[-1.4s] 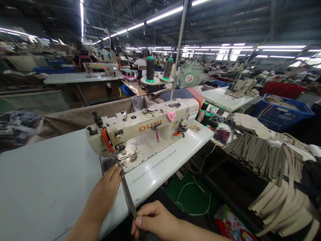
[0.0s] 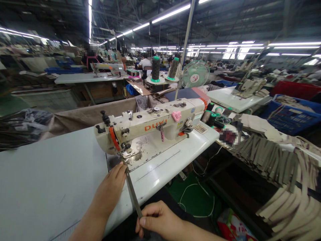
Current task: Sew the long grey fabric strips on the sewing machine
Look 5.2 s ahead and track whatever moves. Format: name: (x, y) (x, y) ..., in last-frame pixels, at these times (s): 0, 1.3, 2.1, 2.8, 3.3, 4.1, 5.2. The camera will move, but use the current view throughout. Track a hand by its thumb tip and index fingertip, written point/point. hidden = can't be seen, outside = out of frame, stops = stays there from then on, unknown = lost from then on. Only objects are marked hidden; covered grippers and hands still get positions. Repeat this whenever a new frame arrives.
right hand: (139, 221)/(136, 232) (139, 223)/(134, 232) (139, 220)/(135, 232) (137, 217)/(139, 232) (138, 214)/(139, 229) (137, 216)/(138, 231) (140, 216)/(137, 228)

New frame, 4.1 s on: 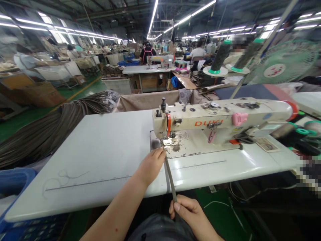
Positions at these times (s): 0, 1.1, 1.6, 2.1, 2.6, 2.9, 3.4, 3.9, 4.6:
right hand: (172, 202)/(170, 216) (177, 206)/(170, 212) (174, 202)/(171, 214) (172, 201)/(171, 214) (170, 208)/(171, 218) (171, 196)/(167, 197) (172, 200)/(170, 212) (172, 201)/(170, 213) (171, 205)/(171, 218)

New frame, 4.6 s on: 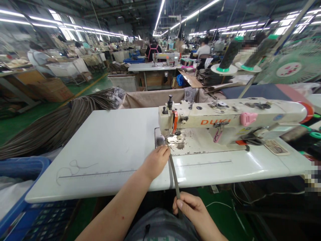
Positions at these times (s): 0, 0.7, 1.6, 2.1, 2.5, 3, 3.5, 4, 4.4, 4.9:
right hand: (175, 200)/(174, 212) (174, 197)/(172, 206) (176, 198)/(174, 211) (176, 199)/(175, 212) (176, 203)/(175, 214) (172, 194)/(171, 194) (175, 198)/(175, 200) (175, 194)/(172, 203) (176, 192)/(173, 205) (173, 198)/(176, 210)

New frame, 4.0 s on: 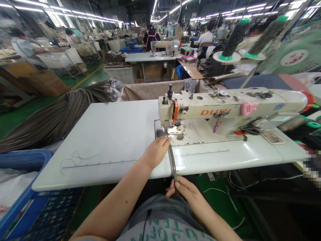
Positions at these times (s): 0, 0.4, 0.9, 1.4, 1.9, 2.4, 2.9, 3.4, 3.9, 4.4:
right hand: (175, 180)/(172, 189) (176, 179)/(173, 191) (173, 184)/(176, 194) (175, 184)/(174, 195) (177, 182)/(175, 197) (176, 183)/(175, 199) (175, 186)/(176, 200) (175, 182)/(173, 186) (176, 183)/(174, 193) (176, 182)/(174, 194)

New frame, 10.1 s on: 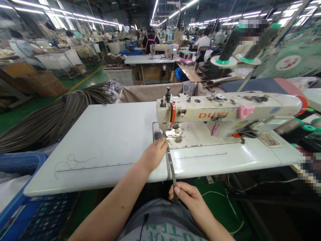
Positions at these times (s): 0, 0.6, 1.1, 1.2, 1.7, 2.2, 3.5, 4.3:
right hand: (173, 187)/(170, 197) (174, 186)/(172, 199) (170, 194)/(173, 200) (169, 192)/(171, 196) (173, 187)/(171, 197) (173, 186)/(171, 198) (173, 185)/(167, 187) (175, 189)/(170, 196)

